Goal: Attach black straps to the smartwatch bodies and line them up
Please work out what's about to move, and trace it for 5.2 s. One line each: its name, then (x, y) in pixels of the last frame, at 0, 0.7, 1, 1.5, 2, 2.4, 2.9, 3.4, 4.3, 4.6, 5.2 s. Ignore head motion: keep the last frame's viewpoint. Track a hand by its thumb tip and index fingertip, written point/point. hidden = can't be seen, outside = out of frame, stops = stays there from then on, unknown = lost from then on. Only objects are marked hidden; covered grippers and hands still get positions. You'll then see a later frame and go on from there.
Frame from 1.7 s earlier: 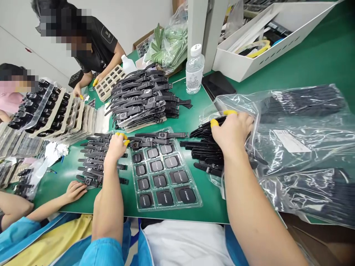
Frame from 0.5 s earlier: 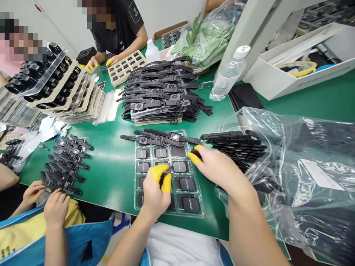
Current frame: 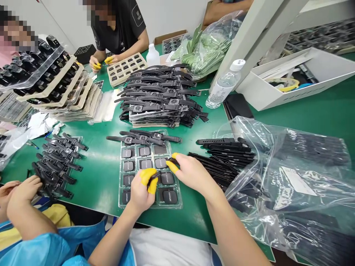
black square smartwatch body: (154, 177) (161, 158) (160, 158) (163, 157) (157, 156) (142, 146) (161, 159) (163, 160) (152, 148) (155, 149) (154, 146)
black watch strap: (174, 163) (156, 168) (154, 165) (163, 170) (163, 172) (146, 170) (153, 179) (156, 175) (158, 154) (164, 154) (160, 148)
left hand: (153, 179)/(157, 173) (156, 159)/(168, 151) (155, 159)/(168, 151) (160, 161)/(169, 152) (165, 160)/(162, 156) (147, 143)/(146, 139) (158, 162)/(170, 152) (162, 163)/(170, 153) (140, 147)/(145, 147) (146, 144)/(149, 144) (140, 156)/(140, 152)
right hand: (172, 163)/(172, 165) (161, 161)/(161, 165) (161, 160)/(163, 166) (164, 156)/(168, 161) (166, 156)/(167, 164) (163, 157)/(167, 161) (161, 160)/(165, 165) (163, 157)/(171, 167) (173, 154)/(170, 156) (173, 150)/(173, 149) (202, 146)/(200, 142)

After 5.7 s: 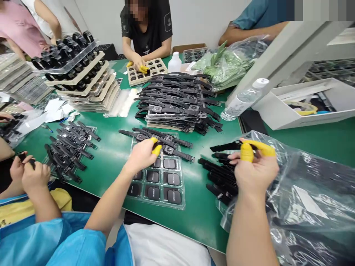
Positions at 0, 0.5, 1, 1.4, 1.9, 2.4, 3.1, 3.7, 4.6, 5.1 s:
black square smartwatch body: (157, 146) (172, 151) (176, 154) (177, 158) (178, 157) (178, 159) (176, 162) (175, 157) stops
black watch strap: hidden (178, 161) (186, 168) (185, 171) (186, 166) (186, 168) (186, 172) (186, 168) (186, 164) (184, 165)
left hand: (159, 148)/(158, 146) (172, 155)/(172, 148) (174, 158)/(180, 150) (171, 161)/(184, 153) (175, 160)/(183, 151) (174, 163)/(179, 156) (174, 165)/(177, 159) (174, 158)/(182, 153) (175, 158)/(183, 151) (174, 157)/(181, 150)

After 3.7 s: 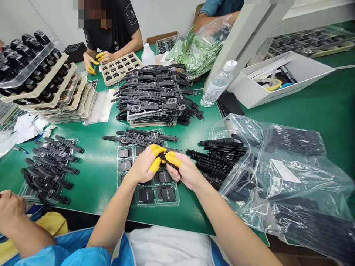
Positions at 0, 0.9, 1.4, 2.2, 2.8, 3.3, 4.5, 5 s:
black square smartwatch body: (161, 156) (163, 154) (161, 153) (148, 145) (160, 154) (162, 155) (142, 149) (140, 149)
black watch strap: (172, 166) (174, 162) (173, 163) (164, 165) (161, 168) (164, 168) (156, 153) (154, 153)
left hand: (159, 159)/(167, 152) (160, 158)/(167, 149) (160, 157)/(166, 148) (150, 145)/(149, 139) (156, 156)/(167, 148) (159, 159)/(168, 149) (132, 146)/(134, 147) (123, 156)/(123, 153)
right hand: (165, 155)/(168, 163) (166, 153)/(170, 160) (166, 152)/(169, 160) (163, 154)/(165, 155) (163, 158)/(164, 159) (164, 157)/(167, 160) (170, 156)/(163, 154) (191, 152)/(189, 152)

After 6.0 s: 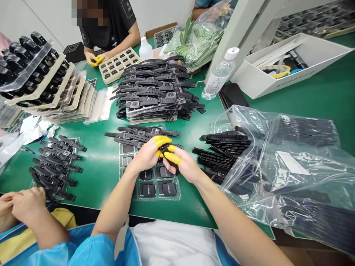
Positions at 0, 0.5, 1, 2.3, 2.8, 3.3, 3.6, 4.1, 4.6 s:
black square smartwatch body: (164, 148) (162, 148) (161, 150) (163, 150) (162, 150) (150, 143) (143, 137) (162, 149) (165, 152)
black watch strap: (174, 163) (169, 158) (171, 158) (174, 158) (171, 158) (165, 155) (158, 157) (164, 165) (167, 166)
left hand: (158, 149)/(170, 142) (158, 151)/(170, 142) (161, 154)/(169, 146) (161, 156)/(169, 147) (162, 155)/(168, 147) (150, 143)/(147, 140) (147, 137)/(145, 131) (158, 152)/(170, 143) (162, 154)/(171, 144)

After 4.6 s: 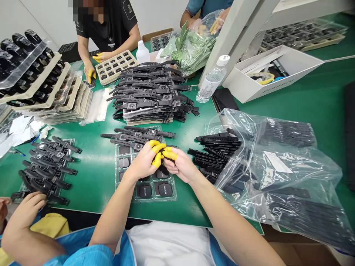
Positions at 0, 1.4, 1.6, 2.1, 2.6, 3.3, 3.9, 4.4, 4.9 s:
black square smartwatch body: (161, 153) (122, 150) stops
black watch strap: (164, 167) (133, 152) (108, 148) stops
black square smartwatch body: hidden hidden hidden hidden (159, 150) (159, 151) (161, 153) (130, 140) (158, 149)
black watch strap: hidden hidden (196, 141) (181, 157) (166, 162) (168, 161) (171, 161) (150, 153) (162, 157)
left hand: (159, 155)/(167, 145) (114, 146)/(113, 147) (123, 148)/(124, 148) (158, 161)/(156, 163) (156, 156)/(163, 145) (154, 154)/(164, 145) (157, 157)/(163, 149) (135, 139)/(134, 139) (156, 153)/(165, 144)
right hand: (161, 152)/(166, 156) (192, 150)/(191, 151) (191, 141)/(192, 142) (179, 142)/(174, 150) (159, 155)/(159, 156) (161, 153)/(162, 155) (161, 151)/(165, 156) (157, 156)/(158, 163) (159, 155)/(162, 157)

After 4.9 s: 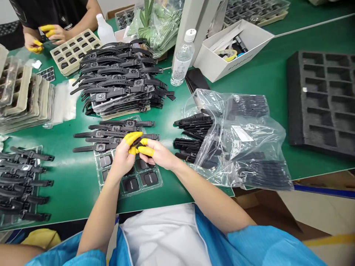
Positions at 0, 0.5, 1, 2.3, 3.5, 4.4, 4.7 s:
black square smartwatch body: (136, 142) (140, 142) (141, 144) (138, 149) hidden hidden hidden
black watch strap: (142, 149) (144, 157) (145, 159) (153, 149) hidden hidden hidden
left hand: (135, 147)/(142, 136) (138, 147)/(144, 136) (141, 149)/(146, 139) (122, 162)/(122, 158) (133, 149)/(143, 138) (137, 151)/(143, 141) (134, 148)/(134, 141)
right hand: (136, 149)/(141, 150) (139, 146)/(145, 147) (138, 147)/(146, 149) (179, 140)/(177, 139) (136, 150)/(139, 154) (137, 147)/(144, 151) (138, 143)/(141, 149)

